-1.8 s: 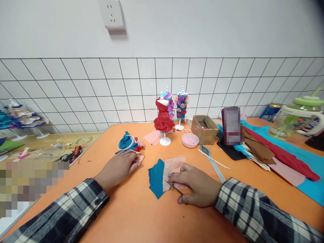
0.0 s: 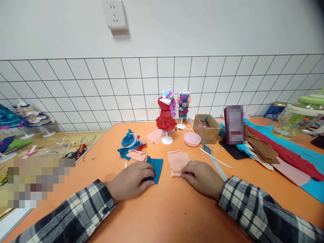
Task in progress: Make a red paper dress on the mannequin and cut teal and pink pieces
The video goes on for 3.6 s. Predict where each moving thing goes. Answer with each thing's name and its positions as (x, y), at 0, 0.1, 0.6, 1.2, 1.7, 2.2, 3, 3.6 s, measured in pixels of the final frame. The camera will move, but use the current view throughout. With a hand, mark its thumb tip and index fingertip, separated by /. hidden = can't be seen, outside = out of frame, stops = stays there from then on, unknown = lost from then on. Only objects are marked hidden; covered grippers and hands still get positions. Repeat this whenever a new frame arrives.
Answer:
pink rectangular paper piece: (178, 163) (179, 159) (173, 167) (171, 166) (172, 167) (173, 168) (173, 173) (174, 176)
flat teal paper piece: (154, 169) (154, 169) (148, 168) (138, 170) stops
left hand: (156, 185)/(156, 181) (156, 181)/(155, 178) (148, 179)/(154, 175) (171, 185)/(169, 188) (169, 184)/(169, 188) stops
right hand: (183, 173)/(182, 177) (184, 170)/(181, 172) (182, 181)/(178, 178) (179, 181)/(178, 186) (179, 185)/(178, 188) (180, 181)/(179, 186) (180, 182)/(180, 185) (180, 181)/(182, 184)

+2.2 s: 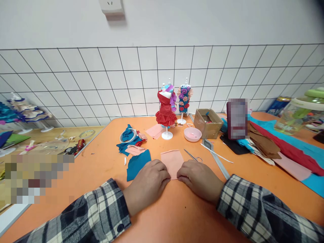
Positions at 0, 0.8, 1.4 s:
pink rectangular paper piece: (173, 163) (173, 168) (174, 171)

